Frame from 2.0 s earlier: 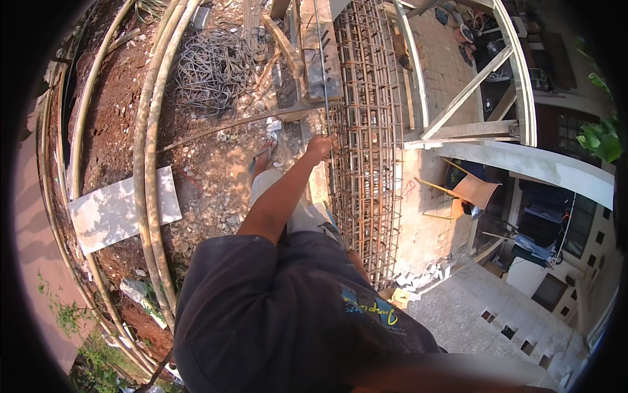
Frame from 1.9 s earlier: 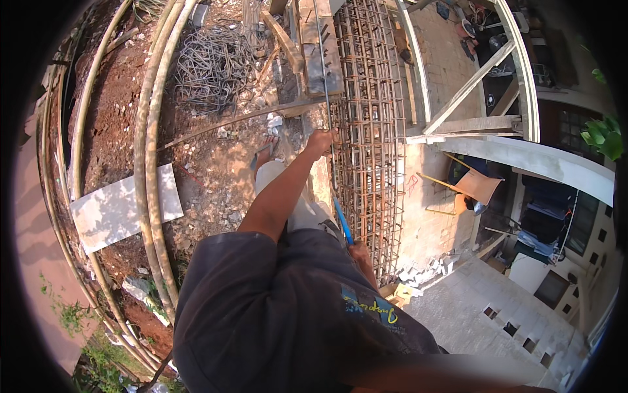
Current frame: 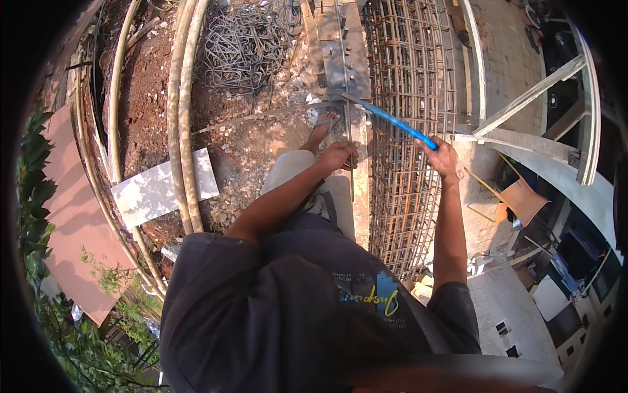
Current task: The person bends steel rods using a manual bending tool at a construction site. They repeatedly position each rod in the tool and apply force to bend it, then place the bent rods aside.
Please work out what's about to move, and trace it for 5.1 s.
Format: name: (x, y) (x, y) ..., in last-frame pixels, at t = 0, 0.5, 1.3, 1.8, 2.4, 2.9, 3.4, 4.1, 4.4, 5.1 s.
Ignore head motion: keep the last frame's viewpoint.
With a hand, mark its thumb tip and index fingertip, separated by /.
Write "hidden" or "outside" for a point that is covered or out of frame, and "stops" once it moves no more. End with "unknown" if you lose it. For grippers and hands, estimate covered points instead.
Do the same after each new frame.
blue-handled rebar bending tool: (391, 119) (394, 113) (347, 138) (336, 136) (324, 141) (313, 140) (365, 151) (334, 145) (310, 145) (308, 141)
steel rod: (345, 84) (345, 82) (341, 84) (330, 82) (328, 91) (337, 88) (341, 81) (337, 83) stops
left hand: (357, 143)/(356, 156) (349, 149)/(355, 172) (285, 125)/(269, 143) (281, 128)/(268, 146) (267, 123)/(255, 133) (265, 105)/(250, 109) (281, 98)/(273, 94) (278, 99)/(263, 98) (275, 99)/(259, 100) (278, 97)/(264, 95)
right hand: (417, 142)/(430, 151) (414, 135)/(428, 141) (344, 170)/(345, 186) (337, 174)/(340, 185) (318, 181)/(315, 192) (294, 167)/(290, 182) (345, 186)/(350, 196) (328, 169)/(328, 185) (299, 164)/(293, 181) (285, 163)/(286, 178)

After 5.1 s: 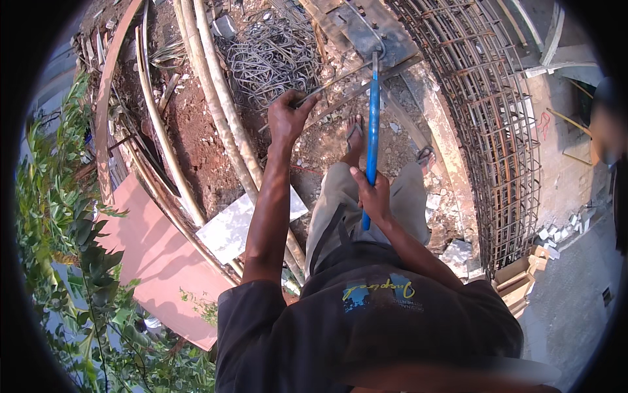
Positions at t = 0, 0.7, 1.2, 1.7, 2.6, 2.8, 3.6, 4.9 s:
blue-handled rebar bending tool: (374, 136) (522, 92) (462, 99) (450, 112) (460, 101) (461, 92) (456, 73) (439, 113)
steel rod: (374, 61) outside (340, 7) (368, 19) (367, 19) (364, 18) (360, 19) (366, 21)
left hand: (318, 98)/(303, 103) (196, 245)/(190, 243) (281, 67)/(271, 72) (309, 56)/(299, 62) (308, 52)/(292, 68) (307, 53)/(292, 68) (301, 53)/(285, 68) (328, 35)/(315, 50)
right hand: (357, 169)/(363, 186) (486, 147)/(494, 111) (442, 120)/(439, 132) (431, 122)/(429, 134) (452, 144)/(454, 140) (483, 131)/(490, 136) (496, 97)/(508, 102) (464, 160)/(476, 171)

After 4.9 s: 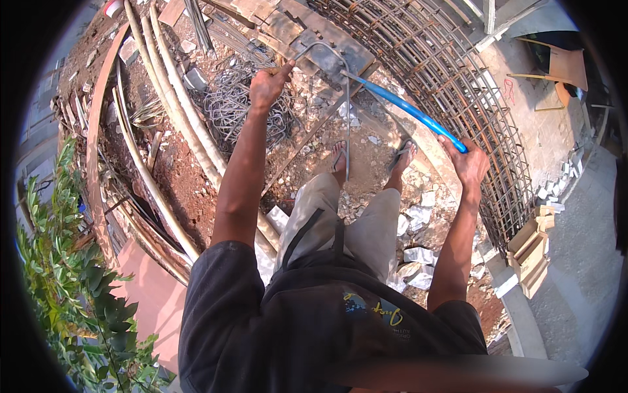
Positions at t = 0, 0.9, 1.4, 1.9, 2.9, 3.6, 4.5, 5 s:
blue-handled rebar bending tool: (407, 107) (392, 113) (368, 134) (367, 137) (359, 142) (403, 77) (379, 34) (416, 83)
steel rod: (324, 44) (309, 47) (333, 65) (322, 48) (323, 41) (298, 38) (290, 18) (322, 42)
left hand: (294, 64)/(286, 81) (287, 70)/(278, 85) (283, 69)/(281, 81) (326, 103)/(290, 65) (309, 97)/(296, 67) (325, 103)/(315, 73) (270, 27)/(282, 39) (262, 36)/(268, 46)
right hand: (442, 141)/(456, 148) (430, 154)/(437, 158) (392, 184)/(402, 193) (379, 185)/(389, 195) (342, 195)/(352, 207) (399, 138)/(399, 136) (385, 85)/(392, 85) (455, 94)/(472, 102)

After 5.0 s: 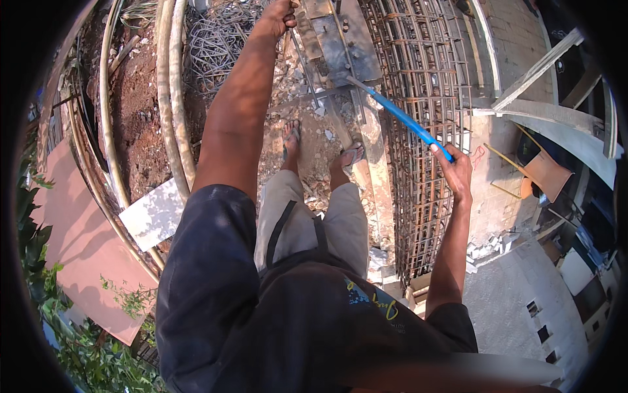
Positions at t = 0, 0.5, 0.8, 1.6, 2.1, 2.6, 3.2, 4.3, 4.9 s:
blue-handled rebar bending tool: (402, 117) (410, 91) (406, 95) (401, 101) (351, 128) (362, 130) (326, 137) (318, 134) (311, 123)
steel rod: (341, 29) (339, 46) (338, 45) (322, 11) (335, 30) (338, 30) (319, 49) (330, 31) (321, 22)
left hand: outside/(289, 5) outside/(282, 1) outside outside outside outside outside/(270, 1) outside/(276, 1) outside/(279, 1)
right hand: (431, 148)/(442, 161) (447, 108)/(466, 119) (441, 115)/(457, 125) (433, 126)/(449, 139) (362, 161)/(367, 182) (368, 179)/(376, 198) (339, 187)/(344, 197) (301, 173)/(308, 190) (296, 168)/(300, 183)

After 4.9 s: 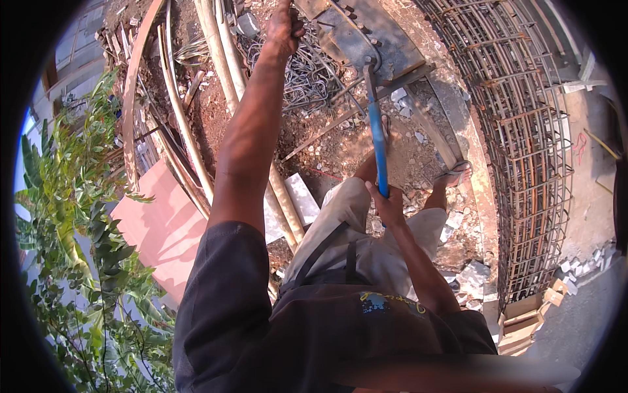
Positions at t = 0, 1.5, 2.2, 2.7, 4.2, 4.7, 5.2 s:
blue-handled rebar bending tool: (377, 133) (430, 27) (472, 108) (476, 87) stops
steel rod: (345, 17) (366, 26) (367, 26) (366, 24) (368, 20) stops
left hand: outside/(288, 13) (312, 66)/(309, 75) (304, 57)/(299, 76) (303, 56)/(296, 75) (306, 54)/(302, 71) stops
right hand: (365, 186)/(373, 203) (404, 74)/(411, 71) (510, 146)/(527, 164) (521, 115)/(542, 126) (523, 120)/(539, 128) (520, 122)/(541, 135) (522, 117)/(542, 130)

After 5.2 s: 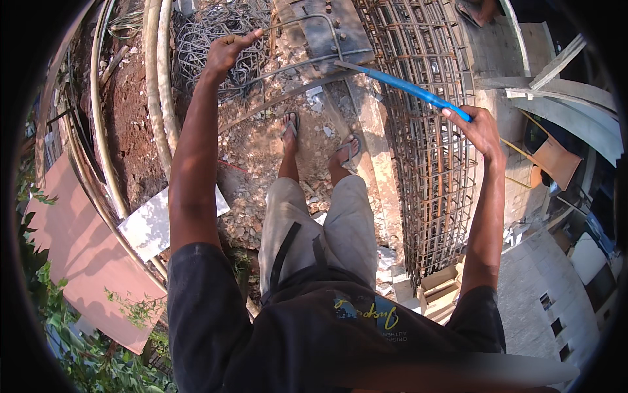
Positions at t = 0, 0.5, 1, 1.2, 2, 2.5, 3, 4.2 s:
blue-handled rebar bending tool: (407, 87) (407, 89) (401, 90) (393, 102) (362, 124) (339, 133) (265, 138) (418, 68)
steel rod: (327, 17) (326, 17) (321, 17) (315, 12) (323, 20) (297, 22) (279, 20) (318, 14)
left hand: (256, 36)/(248, 47) (257, 37)/(248, 48) (254, 32)/(242, 48) (251, 30)/(235, 47) (256, 37)/(243, 52) (250, 35)/(235, 57) (239, 34)/(228, 56) outside
right hand: (445, 112)/(459, 124) (444, 117)/(457, 127) (439, 120)/(458, 136) (417, 134)/(434, 155) (376, 174)/(387, 192) (358, 181)/(370, 192) (268, 178)/(275, 189) (377, 83)/(390, 75)

